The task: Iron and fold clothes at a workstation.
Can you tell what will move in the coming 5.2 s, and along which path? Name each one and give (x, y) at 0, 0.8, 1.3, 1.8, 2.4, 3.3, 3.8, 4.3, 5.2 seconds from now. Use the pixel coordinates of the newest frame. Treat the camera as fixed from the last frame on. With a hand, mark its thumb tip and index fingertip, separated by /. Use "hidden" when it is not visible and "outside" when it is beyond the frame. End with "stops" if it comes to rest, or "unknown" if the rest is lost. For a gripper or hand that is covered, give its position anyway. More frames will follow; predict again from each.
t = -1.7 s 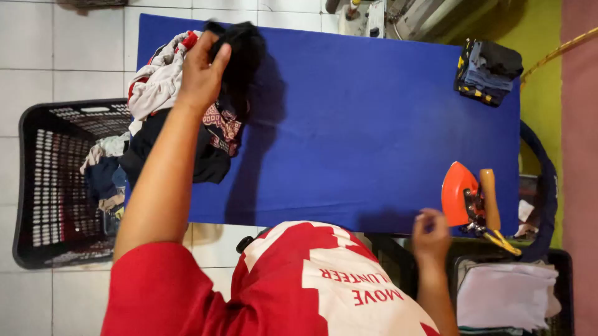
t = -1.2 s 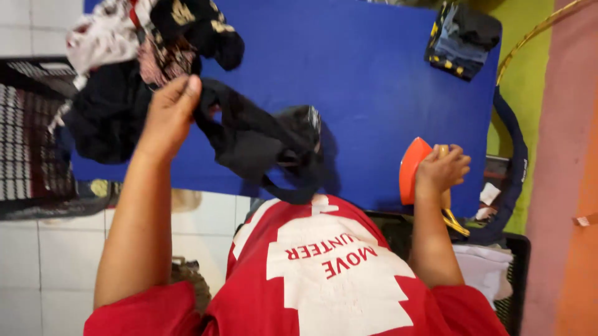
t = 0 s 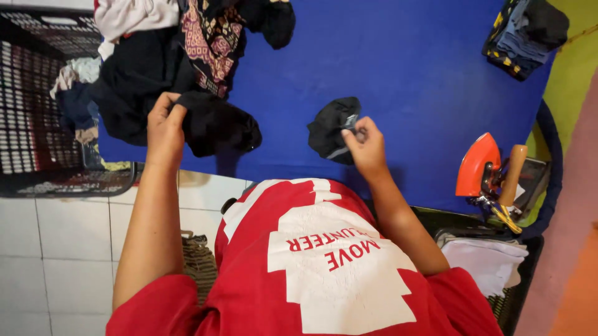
black and pink batik shorts: (224, 35) (239, 17) (271, 40) (376, 128) (321, 83) (406, 65) (342, 74) (302, 80) (276, 124)
black underwear with gray waistband: (336, 129) (134, 106) outside (147, 16) stops
small plain black garment: (217, 126) (127, 151) hidden hidden hidden hidden hidden hidden hidden
left hand: (185, 102)/(189, 104) (108, 134)/(102, 120) (187, 73)/(172, 41) (278, 112)/(284, 105) (228, 61)/(238, 67) (222, 43)/(225, 21) unknown
right hand: (345, 132)/(354, 133) (279, 41)/(294, 5) (349, 94)/(356, 89) (506, 174)/(512, 167) (394, 65)/(412, 46) unknown

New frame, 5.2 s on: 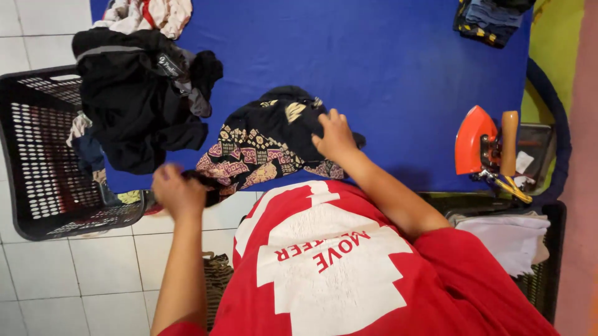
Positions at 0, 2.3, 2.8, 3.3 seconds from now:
black and pink batik shorts: (271, 140) (497, 29) (595, 111) (451, 25)
left hand: (190, 181)/(183, 167) outside (283, 144)/(271, 136) unknown

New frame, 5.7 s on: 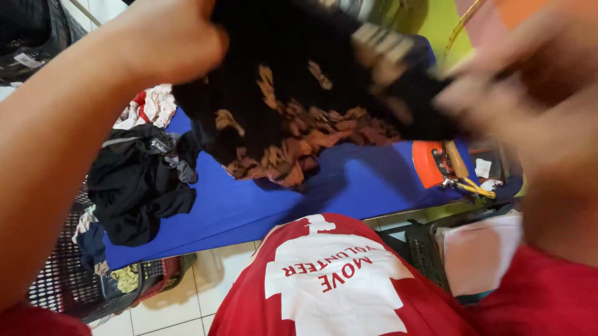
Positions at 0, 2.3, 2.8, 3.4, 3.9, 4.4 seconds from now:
black and pink batik shorts: (299, 93) (207, 95) (221, 107) (267, 37) (281, 158) (346, 149)
left hand: (210, 45)/(223, 21) (42, 92)/(40, 73) unknown
right hand: (412, 125)/(426, 106) (382, 91)/(402, 80) (383, 97)/(386, 81) (385, 107)/(390, 106) (412, 117)/(409, 113) (415, 54)/(408, 54)

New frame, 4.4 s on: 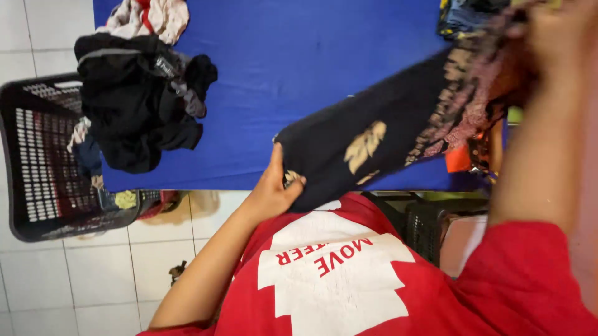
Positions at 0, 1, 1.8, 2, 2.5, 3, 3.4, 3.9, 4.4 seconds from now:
black and pink batik shorts: (397, 121) (318, 127) (326, 130) (318, 128) (315, 137) (309, 136) (304, 145) (302, 139) (307, 141)
left hand: (303, 184)/(281, 144) (239, 179)/(217, 160) (224, 180)/(210, 179) (218, 175)/(204, 173) (227, 180)/(214, 189) (227, 189)/(213, 198) (236, 200)/(227, 208) (220, 184)/(217, 186) (225, 181)/(219, 185)
right hand: (526, 10)/(516, 8) (394, 105)/(395, 98) (426, 138)/(434, 144) (419, 150)/(427, 152) (406, 166)/(416, 166) (416, 159)/(421, 160) (418, 159)/(424, 160) (413, 165)/(417, 163) (415, 172)/(418, 172)

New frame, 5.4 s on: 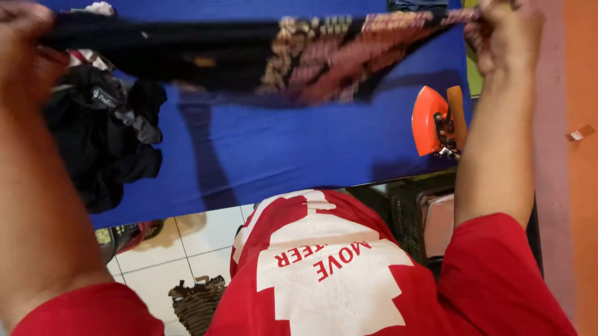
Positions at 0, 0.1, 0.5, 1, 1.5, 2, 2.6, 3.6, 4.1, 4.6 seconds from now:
black and pink batik shorts: (271, 56) (263, 28) (284, 58) (286, 109) (296, 112) (306, 110) (314, 104) (272, 101) (247, 137) (276, 118)
orange iron with wooden handle: (435, 121) (435, 121) (435, 121) (435, 121) (435, 121) (435, 121) (435, 121) (434, 131) (309, 135) (238, 135)
left hand: (41, 29)/(46, 27) (22, 22)/(29, 21) (158, 91)/(155, 83) (182, 168)/(183, 156) (184, 145)/(168, 132) (278, 82)/(278, 70) (326, 60)/(327, 45) (178, 142)/(162, 141) (184, 156)/(171, 157) (128, 198)/(121, 202)
right hand: (479, 8)/(487, 6) outside (406, 98)/(408, 96) (397, 152)/(396, 150) (382, 99)/(382, 90) (381, 66)/(385, 65) (382, 50)/(385, 50) (441, 110)/(465, 106) (295, 127)/(306, 118) (225, 126)/(233, 127)

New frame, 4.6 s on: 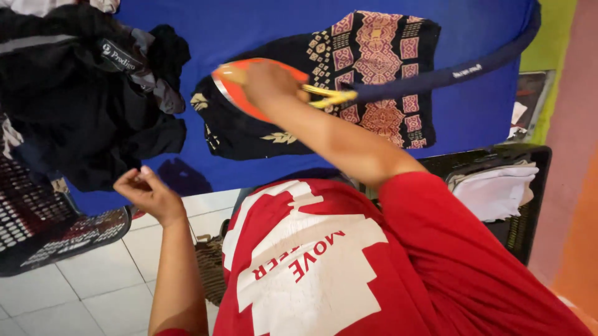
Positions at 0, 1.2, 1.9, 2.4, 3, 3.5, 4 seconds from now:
black and pink batik shorts: (322, 79) (322, 79) (322, 79) (310, 42) (287, 79) (295, 108) (300, 103)
orange iron with wooden handle: (257, 89) (261, 138) (439, 95) (464, 78) stops
left hand: (146, 169)/(138, 173) (159, 162)/(151, 162) (159, 119)/(154, 118) outside (314, 99)/(317, 85) (316, 127)/(321, 117) (318, 128)/(319, 119)
right hand: (247, 82)/(255, 82) (251, 156)/(253, 151) (458, 73)/(466, 80) outside (398, 86)/(403, 74) (400, 118)/(401, 109) (400, 120)/(401, 102)

